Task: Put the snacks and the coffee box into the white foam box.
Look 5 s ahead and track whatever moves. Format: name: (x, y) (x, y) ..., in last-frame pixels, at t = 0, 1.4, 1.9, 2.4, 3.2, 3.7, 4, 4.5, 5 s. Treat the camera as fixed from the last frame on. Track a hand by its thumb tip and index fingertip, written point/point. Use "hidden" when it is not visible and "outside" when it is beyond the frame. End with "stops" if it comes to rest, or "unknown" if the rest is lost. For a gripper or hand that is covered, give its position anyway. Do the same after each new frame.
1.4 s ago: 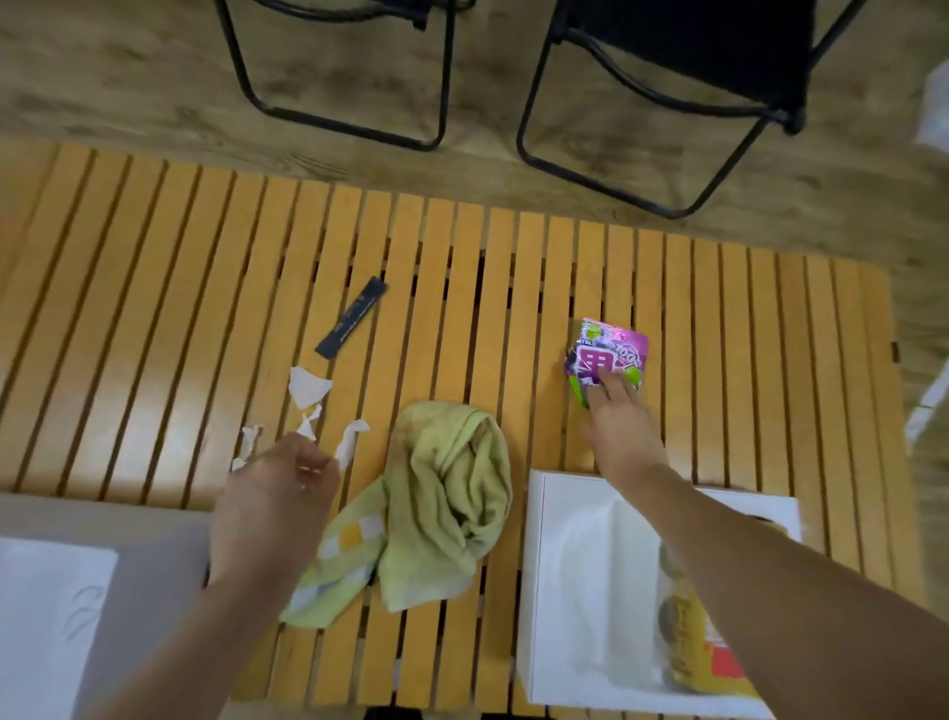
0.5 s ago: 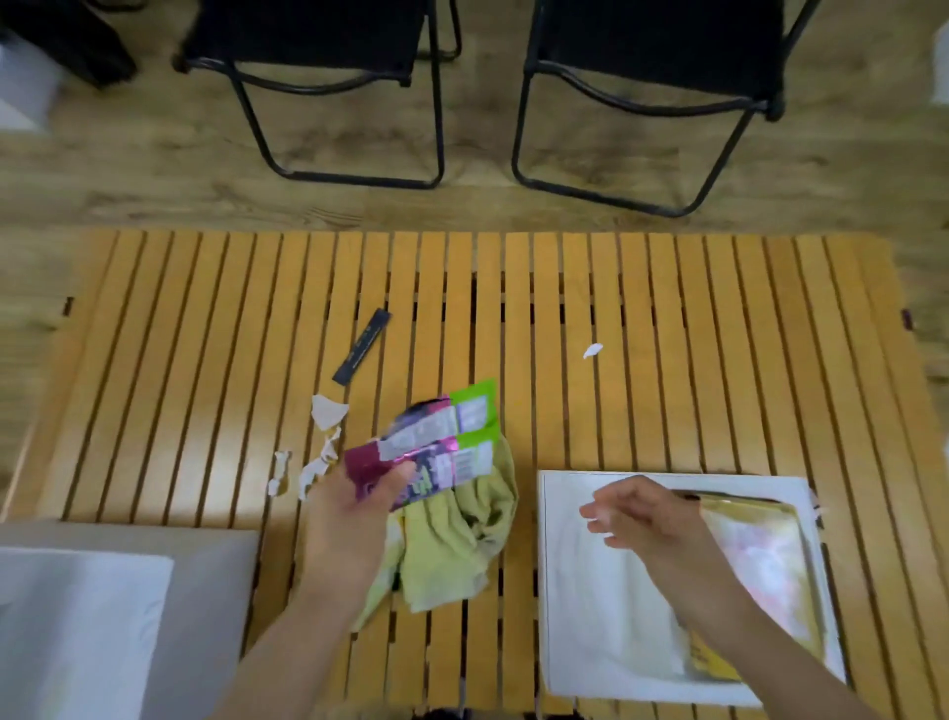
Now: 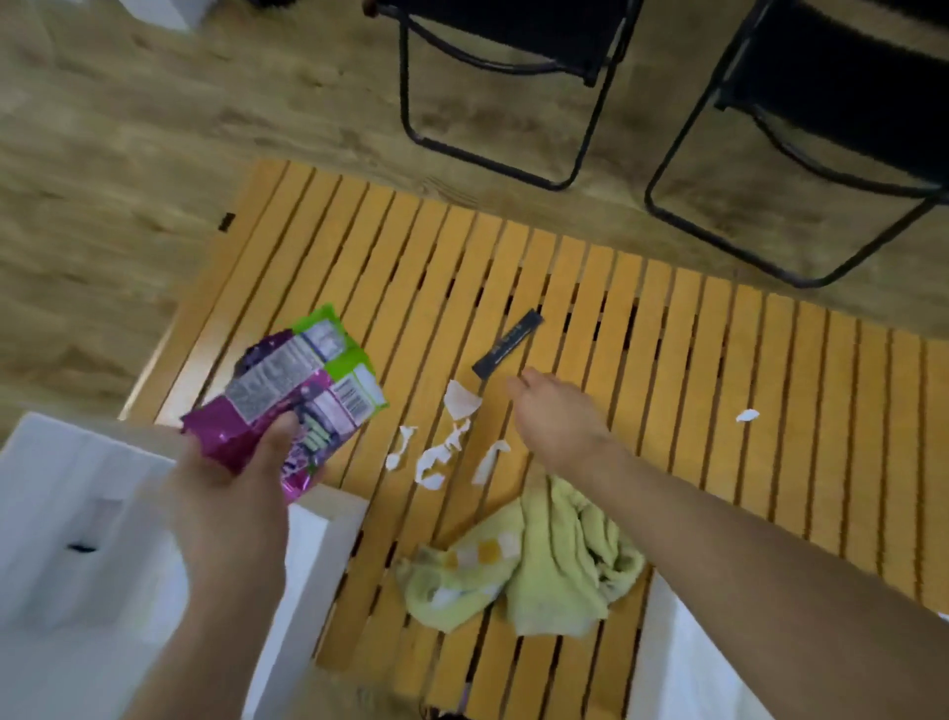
purple and green snack pouch: (286, 401) (725, 513) (700, 599) (740, 624) (780, 673) (773, 671) (791, 631) (793, 687) (796, 502)
black stick sachet: (507, 343) (841, 608) (783, 642) (757, 690) (757, 690) (757, 690) (757, 690) (757, 690) (748, 496)
yellow Nescafe coffee box: outside outside outside outside outside outside outside (863, 708) (858, 525)
white foam box tray: (690, 661) (690, 661) (690, 661) (690, 661) (690, 661) (690, 661) (690, 661) (779, 675) (774, 495)
left hand: (290, 415)/(271, 398) (734, 542)/(741, 538) (702, 638)/(712, 635) (727, 584)/(736, 580) (804, 625)/(807, 605) (805, 626)/(787, 600) (768, 565)/(750, 554) (723, 660)/(656, 591) (726, 501)/(649, 453)
right hand: (533, 407)/(512, 384) (838, 625)/(824, 605) (793, 661)/(789, 649) (831, 710)/(810, 661) outside (809, 717)/outside (828, 655)/(847, 665) outside/(943, 705) outside

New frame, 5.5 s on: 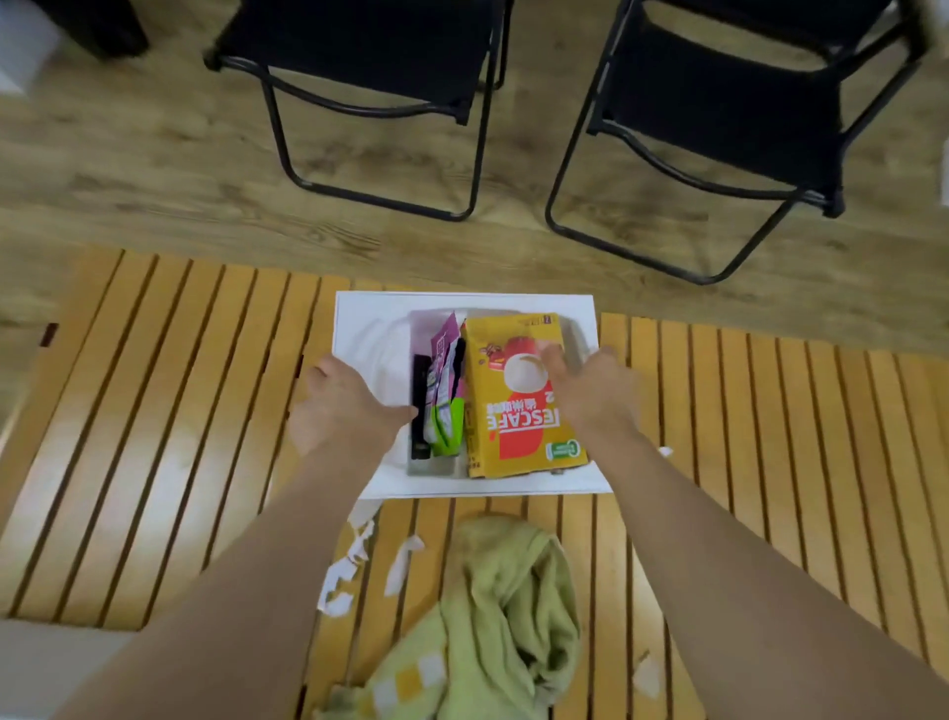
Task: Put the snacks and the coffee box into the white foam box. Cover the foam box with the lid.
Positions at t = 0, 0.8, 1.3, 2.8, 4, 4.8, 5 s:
white foam box tray: (467, 393) (454, 401) (453, 428) (453, 428) hidden hidden hidden
large white box lid: (52, 668) (52, 668) (52, 668) (269, 395) (461, 346) (459, 415) (454, 433)
left hand: (413, 406)/(318, 361) (364, 446)/(329, 392) (293, 628)/(274, 641) outside (353, 300)/(349, 275) (330, 335)/(315, 279) (327, 374)/(314, 296)
right hand: (546, 339)/(588, 362) (565, 439)/(587, 419) (454, 589)/(460, 581) (311, 587)/(319, 576) (680, 317)/(678, 265) (601, 362)/(641, 307) (591, 391)/(633, 327)

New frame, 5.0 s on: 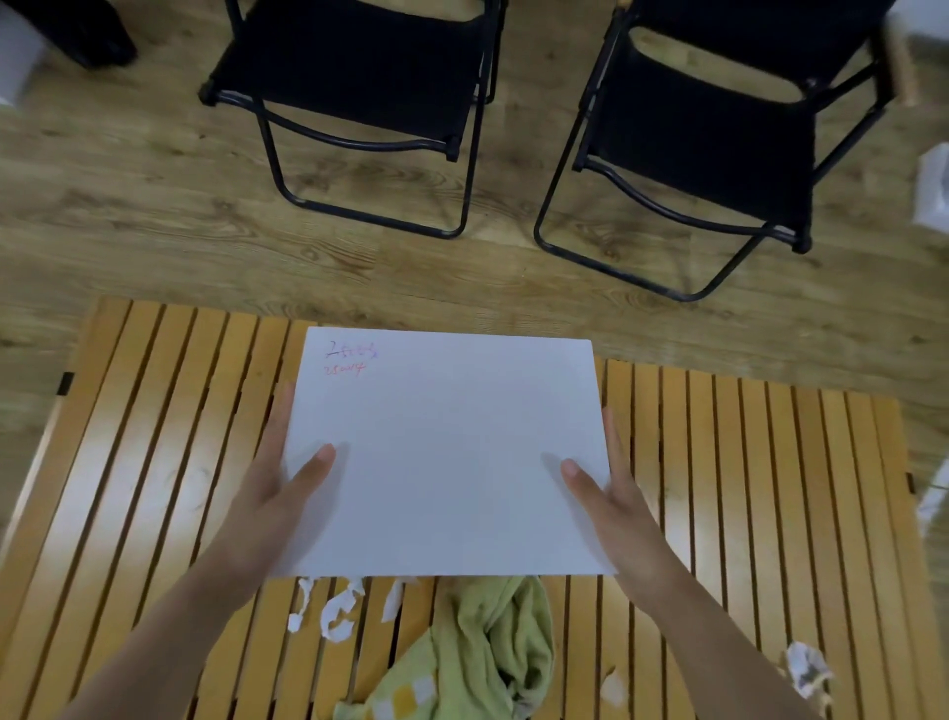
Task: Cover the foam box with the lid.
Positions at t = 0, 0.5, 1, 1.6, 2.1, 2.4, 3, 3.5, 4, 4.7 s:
large white box lid: (445, 453) (451, 437) (452, 457) (457, 451) (447, 437) (325, 402) (136, 428) (155, 423) (138, 400) (88, 389)
left hand: (331, 452)/(319, 381) (337, 438)/(312, 357) (341, 448)/(332, 389) (340, 436)/(303, 384) (364, 427)/(374, 377) (212, 418)/(208, 367) outside outside (11, 489)/outside (38, 482)/outside
right hand: (560, 463)/(599, 399) (576, 453)/(585, 402) (559, 471)/(573, 422) (551, 442)/(553, 422) (466, 441)/(476, 385) (323, 395)/(323, 341) (24, 405)/outside (48, 425)/(14, 379) (41, 388)/outside (155, 373)/(142, 312)

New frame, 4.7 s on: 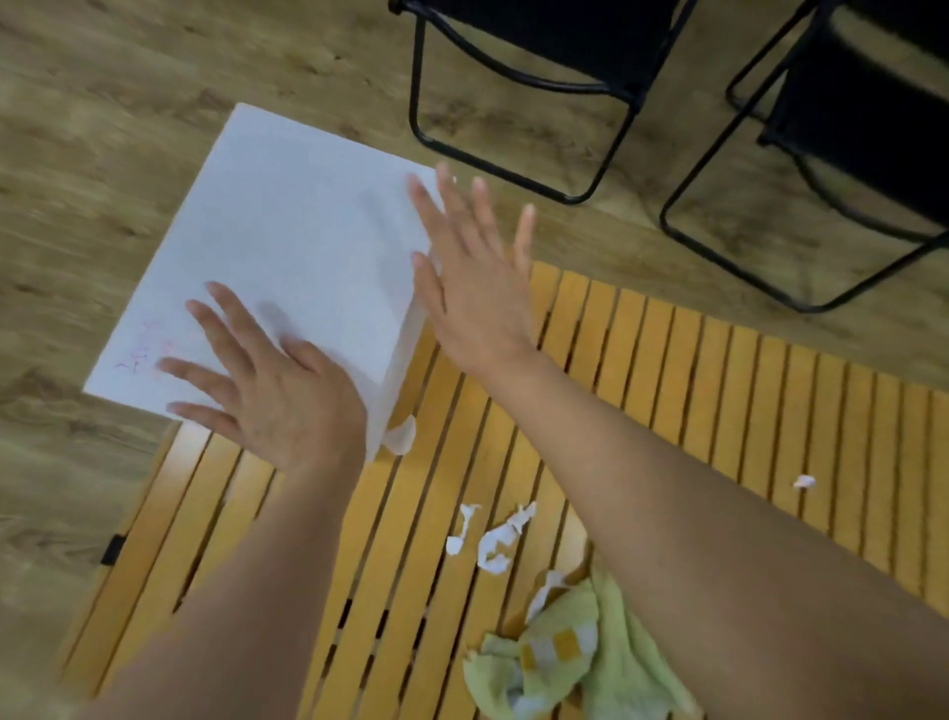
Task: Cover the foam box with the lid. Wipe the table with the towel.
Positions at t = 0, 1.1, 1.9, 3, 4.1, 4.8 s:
large white box lid: (267, 275) hidden (295, 295) stops
green towel: (578, 653) (713, 649) (804, 567) (585, 516) (539, 452) (438, 401)
left hand: (281, 344)/(215, 293) (676, 602)/(648, 574) (781, 491)/(782, 480) (510, 496)/(455, 468) (516, 485)/(537, 465) (381, 512)/(400, 495)
right hand: (420, 251)/(421, 182) (769, 668)/(779, 634) (749, 570)/(779, 500) (674, 493)/(669, 460) (514, 522)/(548, 411) (455, 470)/(471, 384)

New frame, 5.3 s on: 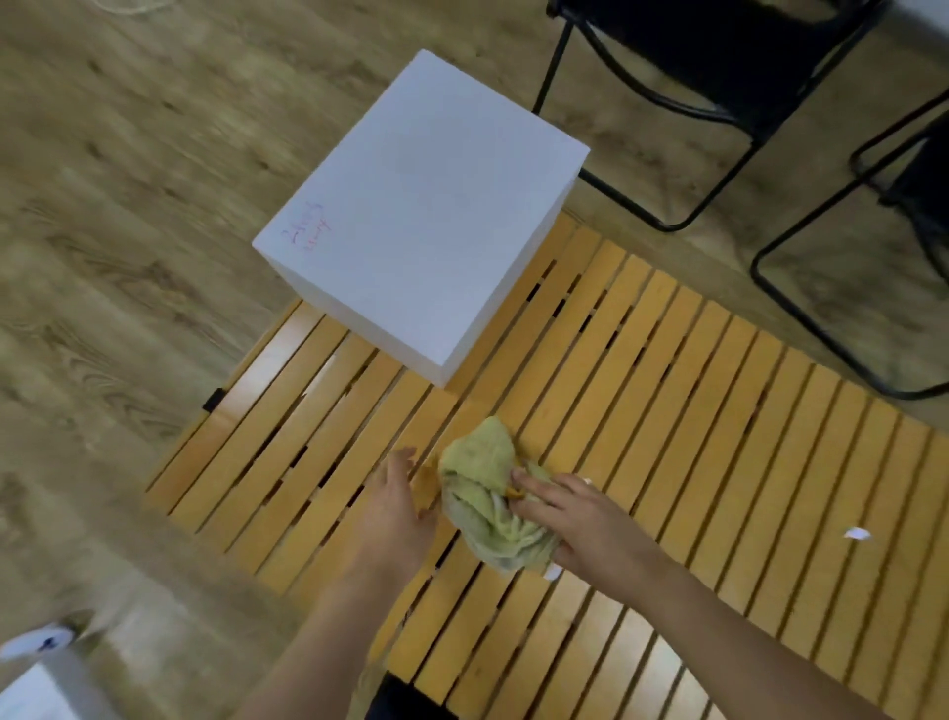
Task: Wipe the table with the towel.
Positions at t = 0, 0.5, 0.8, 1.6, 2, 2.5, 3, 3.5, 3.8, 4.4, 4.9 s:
green towel: (494, 493) (628, 624) (542, 502) (594, 544) (813, 670) outside outside (711, 552) (485, 580) (510, 595) (785, 671)
triangular white paper scrap: (518, 504) (575, 653) (597, 658) stops
curled white paper scrap: (567, 557) (567, 557) (567, 557) (567, 557) (628, 599) hidden hidden hidden hidden hidden hidden
left hand: (427, 504)/(415, 446) (578, 627)/(596, 567) (482, 515)/(505, 462) (606, 557)/(633, 499) (843, 705)/(886, 653) outside outside (719, 582)/(684, 469) (495, 577)/(451, 533) (480, 584)/(517, 541) (769, 647)/(817, 617)
right hand: (539, 542)/(504, 504) (685, 657)/(635, 613) (614, 529)/(570, 485) (562, 658)/(583, 613) outside outside outside (742, 617)/(735, 585) (513, 661)/(500, 612) (540, 677)/(536, 617) outside/(794, 682)

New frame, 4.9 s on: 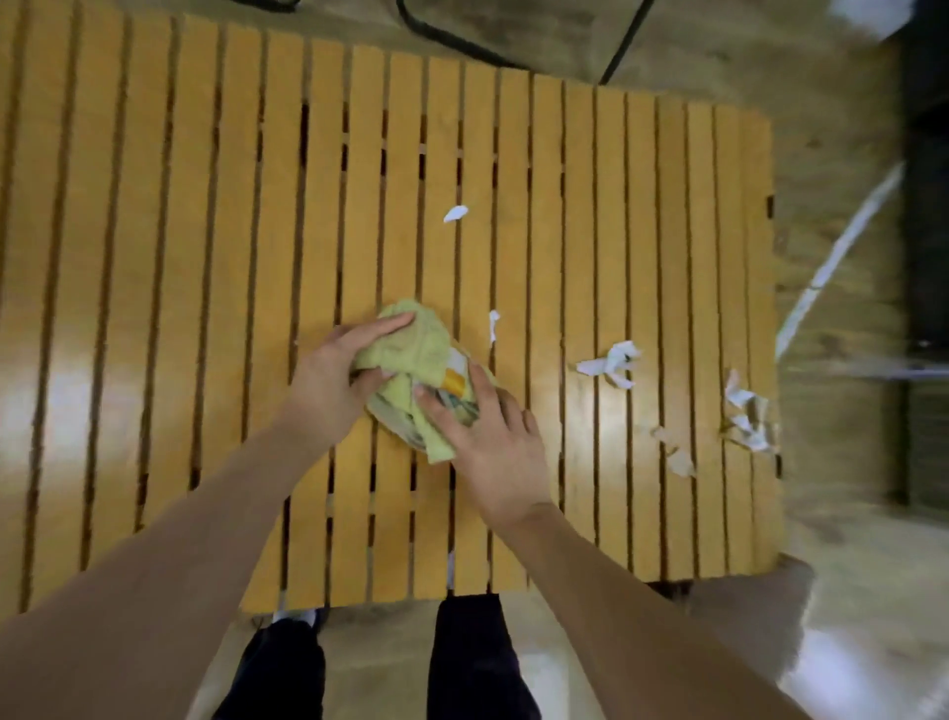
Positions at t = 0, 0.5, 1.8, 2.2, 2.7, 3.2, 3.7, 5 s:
green towel: (415, 379) (705, 376) (366, 230) (627, 291) (772, 368) (449, 359) (435, 410) (763, 393)
triangular white paper scrap: (245, 482) (245, 482) (245, 482) (245, 482) (245, 482) (245, 482) (245, 482) (809, 407)
crumpled white and brown paper scrap: (746, 414) (783, 424) hidden hidden hidden hidden hidden hidden
left hand: (384, 367)/(407, 311) (691, 351)/(730, 318) (377, 192)/(382, 171) (648, 259)/(646, 241) (779, 345)/(787, 322) (435, 340)/(461, 301) (431, 404)/(454, 361) (749, 402)/(780, 352)
right hand: (457, 460)/(429, 383) (697, 452)/(710, 383) (362, 316)/(382, 255) (596, 351)/(630, 312) (757, 417)/(780, 386) (444, 432)/(451, 393) (437, 500)/(432, 455) (770, 471)/(779, 411)

